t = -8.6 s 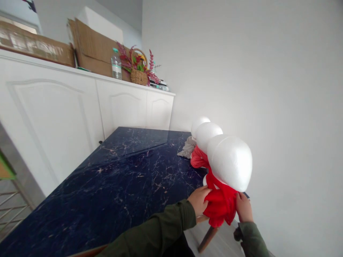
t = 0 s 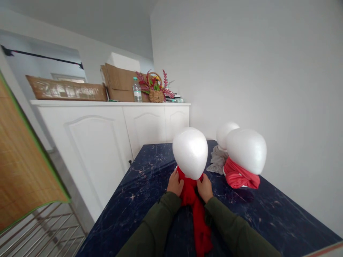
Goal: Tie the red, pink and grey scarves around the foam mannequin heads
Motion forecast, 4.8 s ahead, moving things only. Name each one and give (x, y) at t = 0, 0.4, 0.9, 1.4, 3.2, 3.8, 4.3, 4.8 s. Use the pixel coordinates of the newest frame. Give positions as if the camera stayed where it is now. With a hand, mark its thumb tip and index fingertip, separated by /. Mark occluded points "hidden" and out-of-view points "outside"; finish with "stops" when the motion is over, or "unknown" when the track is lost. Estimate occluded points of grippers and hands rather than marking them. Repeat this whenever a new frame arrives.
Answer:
white foam mannequin head: (190, 153) (191, 154) (191, 154) (191, 154) (191, 154) (191, 154) (192, 152) (179, 147)
red scarf: (192, 196) (192, 195) (187, 193) (191, 197) hidden (156, 193) (168, 203) (168, 203)
left hand: (181, 181)/(182, 169) (180, 177)/(180, 181) (162, 174)/(165, 171) (179, 179)/(180, 175) unknown
right hand: (197, 177)/(197, 176) (203, 175)/(202, 175) (208, 173)/(206, 173) (219, 170)/(217, 169) unknown

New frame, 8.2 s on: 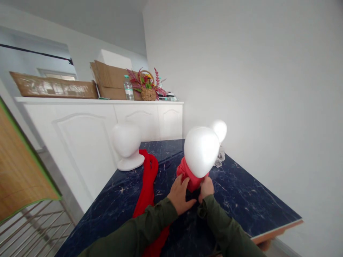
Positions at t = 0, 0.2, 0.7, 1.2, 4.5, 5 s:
white foam mannequin head: (202, 153) (192, 153) (193, 155) (193, 155) (177, 149) hidden
pink scarf: (189, 176) (189, 180) (178, 173) (199, 201) (177, 215) (177, 215)
left hand: (193, 201)/(189, 180) (191, 193)/(184, 178) (162, 173)/(164, 171) (167, 175)/(161, 168) (177, 173)/(169, 161) unknown

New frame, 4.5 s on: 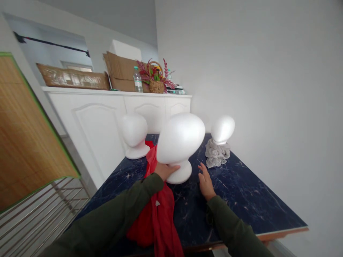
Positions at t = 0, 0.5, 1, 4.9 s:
white foam mannequin head: (180, 143) hidden hidden (110, 149)
white foam mannequin head: (223, 130) (223, 130) (223, 130) (179, 152)
grey scarf: (217, 153) (217, 153) (217, 153) (190, 173)
right hand: (201, 174)/(201, 164) (199, 177)/(199, 168) (199, 178)/(197, 173) (196, 176)/(199, 170)

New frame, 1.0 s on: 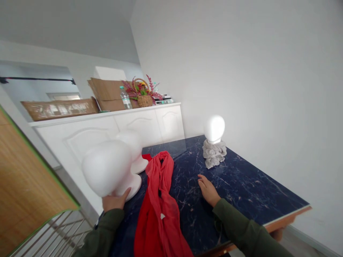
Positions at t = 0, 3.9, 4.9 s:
white foam mannequin head: (214, 129) (176, 159) (181, 152)
grey scarf: (214, 153) (193, 178) (190, 194)
right hand: (200, 181)/(197, 176) (197, 179)/(199, 173) (198, 175)/(204, 170)

